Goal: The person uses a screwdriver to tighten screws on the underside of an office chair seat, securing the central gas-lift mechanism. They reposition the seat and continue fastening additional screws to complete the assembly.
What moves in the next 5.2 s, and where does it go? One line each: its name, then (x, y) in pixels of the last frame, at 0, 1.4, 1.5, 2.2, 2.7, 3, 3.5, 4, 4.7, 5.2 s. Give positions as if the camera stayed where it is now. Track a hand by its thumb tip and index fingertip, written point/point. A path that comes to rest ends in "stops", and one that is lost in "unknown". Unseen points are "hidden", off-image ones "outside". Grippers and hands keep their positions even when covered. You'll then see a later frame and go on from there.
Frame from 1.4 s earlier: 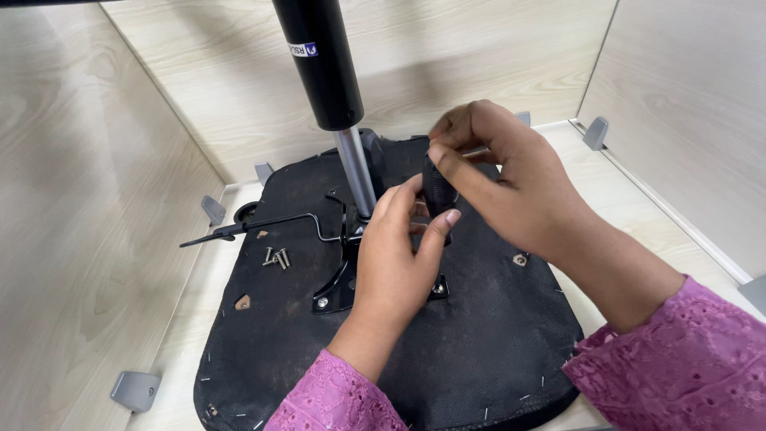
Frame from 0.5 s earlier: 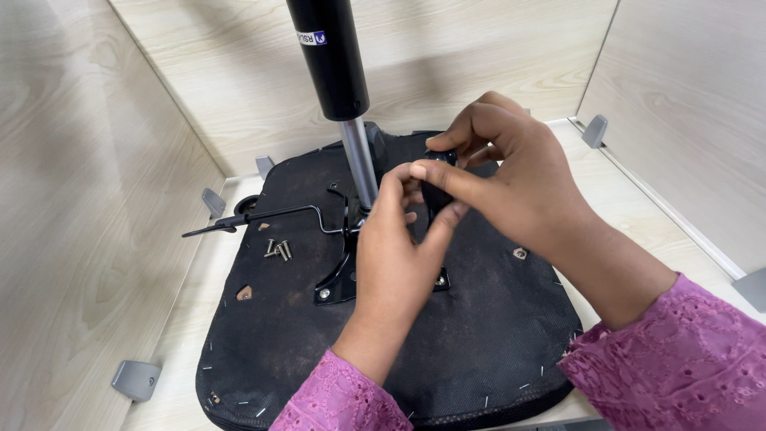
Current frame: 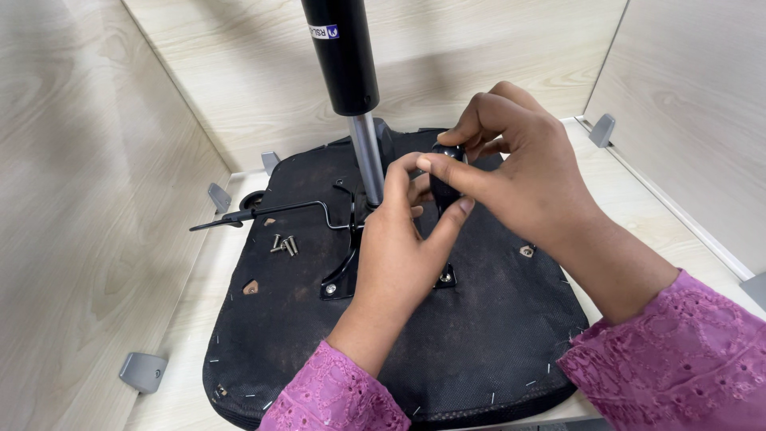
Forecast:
black-handled screwdriver: (446, 198) (453, 192) (457, 190) (463, 194) (450, 208) (439, 195) (432, 200) (432, 219) (453, 198) (448, 205)
left hand: (468, 204)/(429, 160) (464, 201)/(440, 159) (460, 200)/(438, 160) (470, 209)/(435, 158) (465, 214)/(442, 183) (449, 200)/(422, 162) (442, 209)/(402, 162) (447, 219)/(428, 173) (463, 210)/(441, 169) (471, 206)/(448, 167)
right hand: (431, 162)/(456, 149) (457, 155)/(460, 145) (456, 154)/(463, 142) (476, 160)/(451, 102) (430, 174)/(428, 148) (435, 173)/(421, 129) (438, 173)/(416, 145) (415, 190)/(419, 162) (455, 155)/(447, 145) (440, 169)/(444, 153)

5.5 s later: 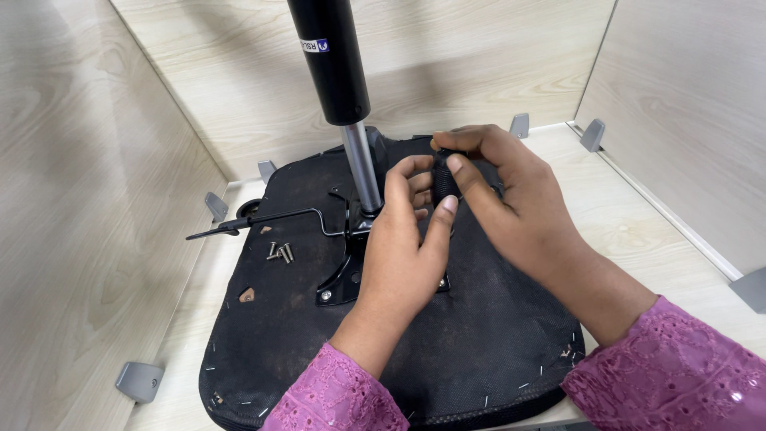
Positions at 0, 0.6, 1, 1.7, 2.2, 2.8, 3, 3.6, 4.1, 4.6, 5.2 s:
black-handled screwdriver: (445, 194) (440, 190) (435, 197) (428, 195) (430, 196) (422, 191) (437, 192) (416, 195) (422, 195) (439, 201) (444, 198)
left hand: (455, 198)/(425, 158) (445, 189)/(420, 155) (432, 176)/(423, 152) (420, 182)/(408, 147) (432, 169)/(408, 131) (453, 170)/(428, 160) (460, 176)/(445, 167) (441, 168)/(413, 175) (455, 183)/(414, 179) (431, 168)/(434, 143) (460, 183)/(431, 144)
right hand: (452, 163)/(442, 139) (456, 177)/(430, 136) (432, 197)/(420, 136) (435, 216)/(435, 136) (422, 219)/(435, 138) (421, 235)/(430, 205) (430, 224)/(436, 204) (422, 245)/(419, 182) (420, 240)/(418, 202) (452, 156)/(432, 129) (434, 166)/(450, 142)

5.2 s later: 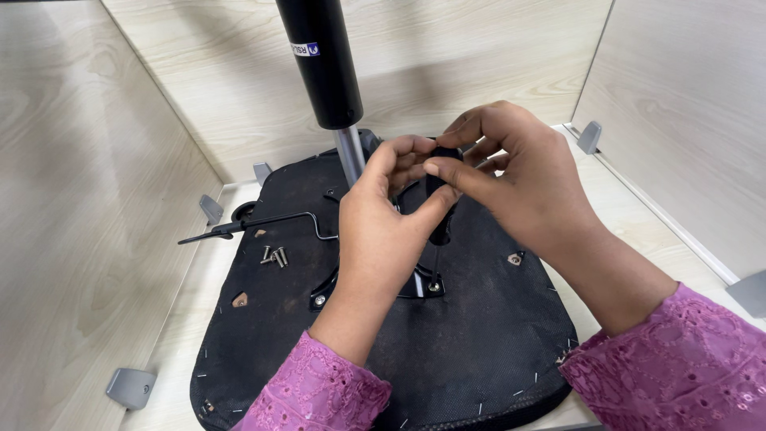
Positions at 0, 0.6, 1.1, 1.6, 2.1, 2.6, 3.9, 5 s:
left hand: (458, 186)/(429, 146) (470, 195)/(437, 149) (477, 210)/(445, 175) (463, 233)/(426, 193) (439, 289)/(433, 271) (439, 290)/(432, 259) (439, 287)/(437, 279) (438, 290)/(437, 279)
right hand: (431, 168)/(448, 144) (445, 157)/(468, 156) (455, 163)/(424, 176) (444, 175)/(424, 151) (426, 172)/(438, 157) (427, 171)/(448, 163) (429, 178)/(435, 158) (436, 174)/(446, 147)

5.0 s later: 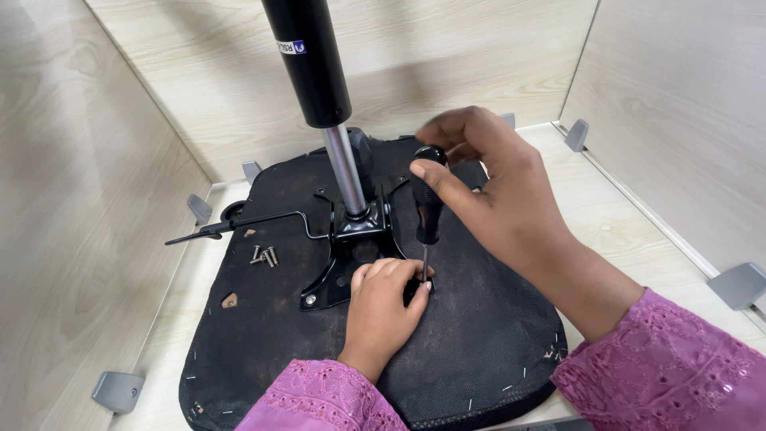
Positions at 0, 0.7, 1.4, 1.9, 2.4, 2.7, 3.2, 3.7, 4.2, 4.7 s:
black-handled screwdriver: (429, 210) (432, 211) (422, 208) (416, 203) (415, 205) (423, 208) (416, 209) (408, 212) stops
right hand: (419, 169)/(428, 144) (408, 182)/(430, 158) (416, 170)/(406, 147) (428, 165)/(405, 134) (409, 174)/(407, 136) (399, 184)/(420, 155) (405, 183)/(409, 151) (402, 183)/(400, 150) (413, 169)/(404, 151) (417, 175)/(395, 148)

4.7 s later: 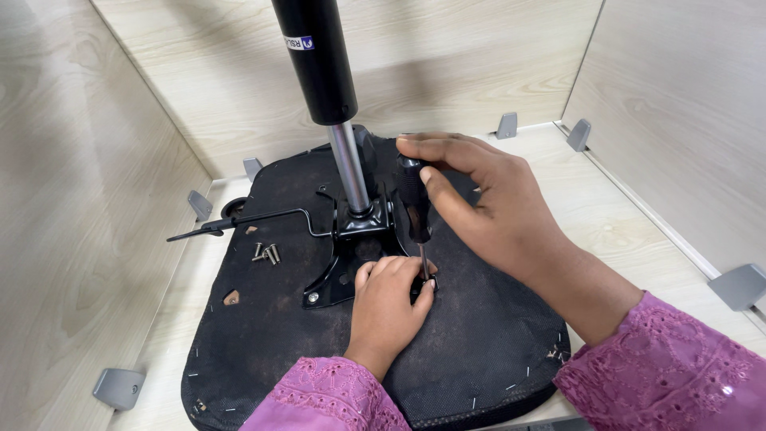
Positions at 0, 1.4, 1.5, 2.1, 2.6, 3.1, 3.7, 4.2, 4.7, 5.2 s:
black-handled screwdriver: (416, 208) (435, 208) (437, 207) (440, 208) (430, 209) (437, 209) (424, 212) stops
right hand: (427, 174)/(405, 146) (423, 174)/(434, 154) (421, 175)/(437, 154) (421, 171)/(440, 153) (413, 174)/(429, 153) (414, 178)/(436, 153) (399, 195)/(412, 146) (414, 173)/(420, 136) (410, 173)/(413, 150) (408, 174)/(410, 157)

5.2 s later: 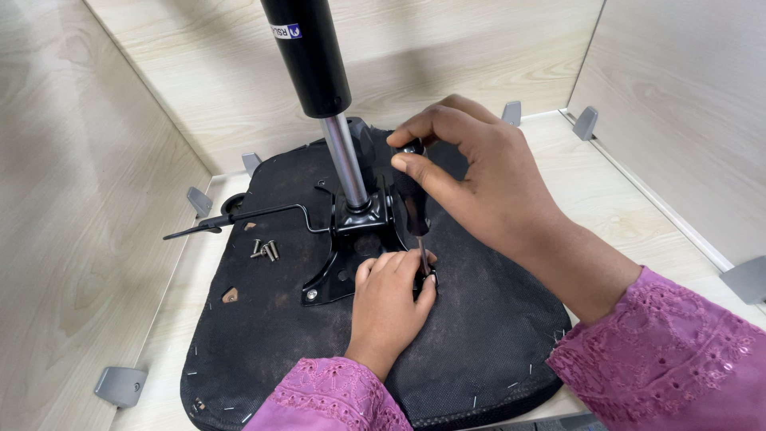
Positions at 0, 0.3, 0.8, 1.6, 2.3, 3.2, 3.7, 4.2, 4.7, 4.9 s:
black-handled screwdriver: (414, 201) (414, 200) (432, 198) (417, 198) (416, 198) (415, 206) (418, 204) (411, 206) (422, 204) (432, 203)
right hand: (400, 165)/(402, 147) (416, 160)/(396, 144) (408, 163)/(429, 124) (415, 149)/(404, 135) (411, 153)/(397, 134) (396, 180)/(397, 148) (398, 178)/(403, 143) (394, 180)/(391, 149) (408, 164)/(411, 143) (412, 165)/(427, 141)

